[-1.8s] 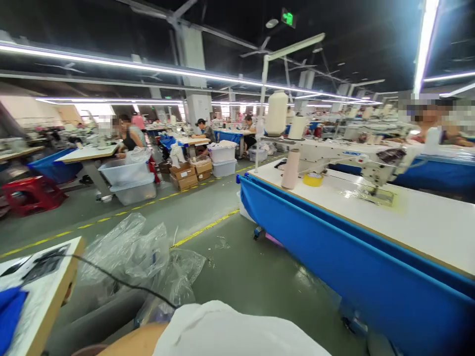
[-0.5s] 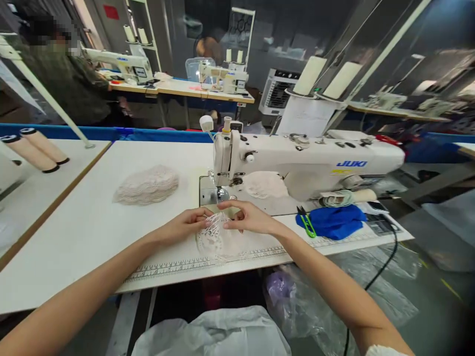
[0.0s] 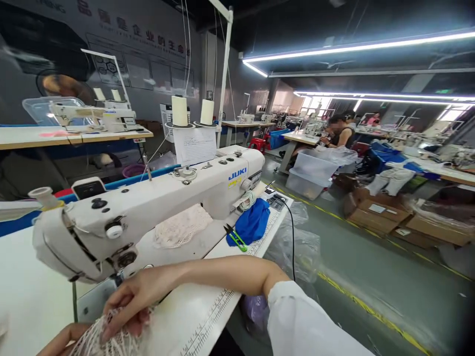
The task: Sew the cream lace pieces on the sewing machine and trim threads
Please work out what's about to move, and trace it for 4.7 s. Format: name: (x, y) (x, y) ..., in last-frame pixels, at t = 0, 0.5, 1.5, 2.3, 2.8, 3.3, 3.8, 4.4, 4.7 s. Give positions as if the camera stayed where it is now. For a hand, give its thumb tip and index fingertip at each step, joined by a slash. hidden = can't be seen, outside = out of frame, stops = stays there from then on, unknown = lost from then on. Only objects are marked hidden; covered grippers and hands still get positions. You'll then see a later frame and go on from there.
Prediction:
cream lace piece: (113, 338) outside outside outside outside outside (134, 327) (129, 325) (132, 320)
right hand: (101, 355)/(109, 333) (109, 321)/(111, 315) (112, 319)/(94, 328) outside unknown

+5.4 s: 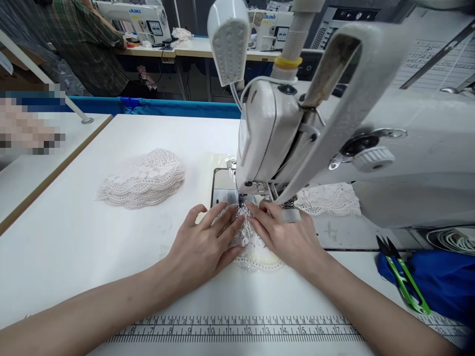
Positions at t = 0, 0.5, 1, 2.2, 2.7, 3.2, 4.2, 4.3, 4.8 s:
cream lace piece: (250, 241) (250, 241) (252, 234) (247, 222) (244, 226) (245, 219) (246, 210) stops
left hand: (242, 241)/(244, 217) (241, 241)/(243, 217) (240, 243)/(244, 218) (240, 235)/(223, 250) (236, 248)/(246, 235) (237, 235)/(248, 223) (238, 216)/(240, 225) (237, 225)/(242, 225) (239, 247)/(246, 225)
right hand: (253, 216)/(250, 204) (253, 216)/(250, 202) (259, 217)/(254, 210) (260, 229)/(248, 228) (261, 237)/(249, 241) (261, 228)/(248, 229) (252, 216)/(245, 213) (253, 221)/(246, 218) (256, 228)/(249, 229)

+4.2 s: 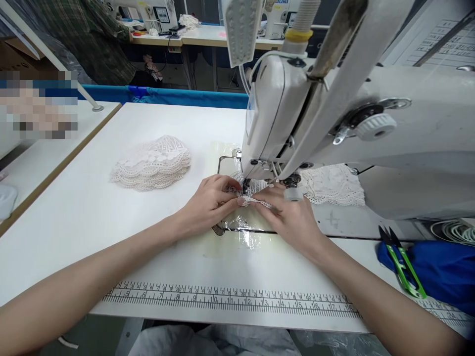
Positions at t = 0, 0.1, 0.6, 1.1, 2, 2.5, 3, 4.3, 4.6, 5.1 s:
cream lace piece: (250, 195) (250, 195) (248, 197) (243, 188) (240, 181) (235, 172) (235, 170) (249, 222) (251, 221) (248, 212)
left hand: (243, 199)/(244, 209) (241, 207)/(245, 209) (242, 228)/(249, 209) (242, 216)/(246, 196) (240, 215)/(245, 200) (243, 210)/(246, 194) (242, 206)/(245, 189) (244, 216)/(251, 199) (244, 214)/(249, 198) (244, 244)/(246, 218)
right hand: (255, 200)/(249, 199) (256, 205)/(249, 203) (259, 211)/(252, 212) (259, 201)/(251, 198) (255, 208)/(252, 198) (254, 204)/(252, 193) (253, 203)/(254, 191) (265, 204)/(253, 195) (264, 204)/(252, 192) (260, 213)/(252, 208)

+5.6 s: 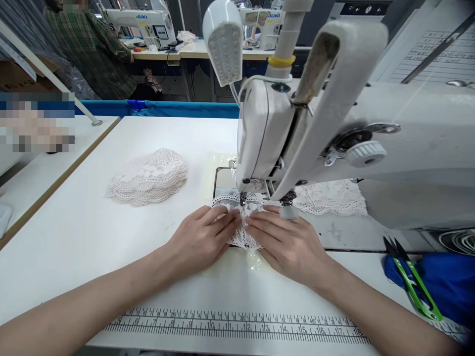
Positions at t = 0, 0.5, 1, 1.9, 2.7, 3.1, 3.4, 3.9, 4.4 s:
cream lace piece: (242, 222) (242, 219) (240, 215) (238, 204) (233, 196) (231, 187) (231, 183) (234, 262) (239, 272)
left hand: (232, 232)/(243, 219) (231, 228)/(242, 218) (233, 221)/(242, 211) (234, 230)/(240, 220) (237, 228)/(242, 211) (237, 221)/(240, 201) (235, 217)/(236, 196) (233, 239)/(229, 231) (227, 228)/(224, 228)
right hand: (261, 233)/(248, 229) (260, 230)/(246, 228) (257, 225)/(246, 220) (256, 226)/(246, 222) (252, 224)/(245, 217) (249, 218)/(248, 209) (254, 215)/(255, 212) (253, 243)/(242, 257) (261, 242)/(253, 253)

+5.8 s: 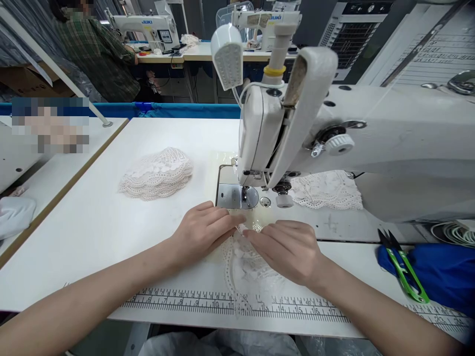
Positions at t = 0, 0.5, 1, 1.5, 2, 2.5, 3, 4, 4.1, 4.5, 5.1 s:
cream lace piece: (252, 265) (263, 279) (260, 242) (253, 230) (257, 226) (258, 225) (257, 219) (258, 203) (258, 203) (258, 207) (254, 205)
left hand: (234, 222)/(242, 219) (243, 244)/(244, 248) (241, 231)/(247, 223) (244, 227)/(250, 214) (248, 228)/(248, 210) (247, 229)/(247, 212) (247, 224)/(247, 205) (243, 196)/(246, 204) (244, 194)/(247, 204) (241, 214)/(249, 214) (239, 221)/(246, 214)
right hand: (253, 232)/(255, 241) (252, 237)/(249, 242) (252, 206)/(250, 207) (251, 215)/(252, 202) (253, 209)/(255, 201) (254, 208)/(253, 199) (256, 202)/(253, 190) (263, 203)/(258, 207) (262, 202)/(260, 207) (262, 216)/(255, 215) (264, 217)/(253, 217)

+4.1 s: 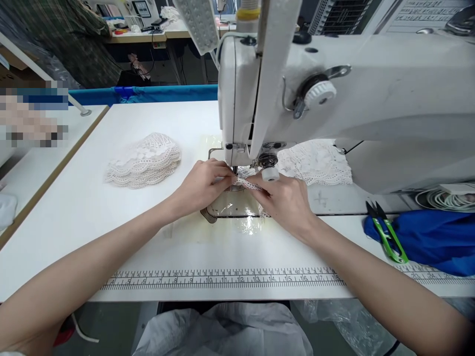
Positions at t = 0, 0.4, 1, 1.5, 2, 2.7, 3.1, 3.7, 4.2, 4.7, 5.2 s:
cream lace piece: (248, 183) (248, 188) (244, 186) (246, 182) (245, 181) (244, 179) (243, 181) (247, 196) (240, 195) (239, 196) (228, 175)
left hand: (233, 175)/(237, 185) (231, 195)/(240, 195) (230, 202)/(237, 195) (231, 196)/(237, 187) (231, 195)/(234, 187) (231, 191)/(234, 182) (232, 190)/(234, 180) (241, 211)/(240, 199) (237, 211)/(241, 196) (230, 201)/(230, 191) (236, 207)/(239, 191)
right hand: (252, 181)/(251, 187) (252, 195)/(246, 195) (254, 196)/(243, 197) (251, 191)/(243, 189) (244, 197)/(239, 189) (241, 196)/(237, 186) (239, 196)/(237, 185) (258, 181)/(253, 185) (264, 182)/(242, 173) (272, 177)/(253, 186) (260, 193)/(241, 195)

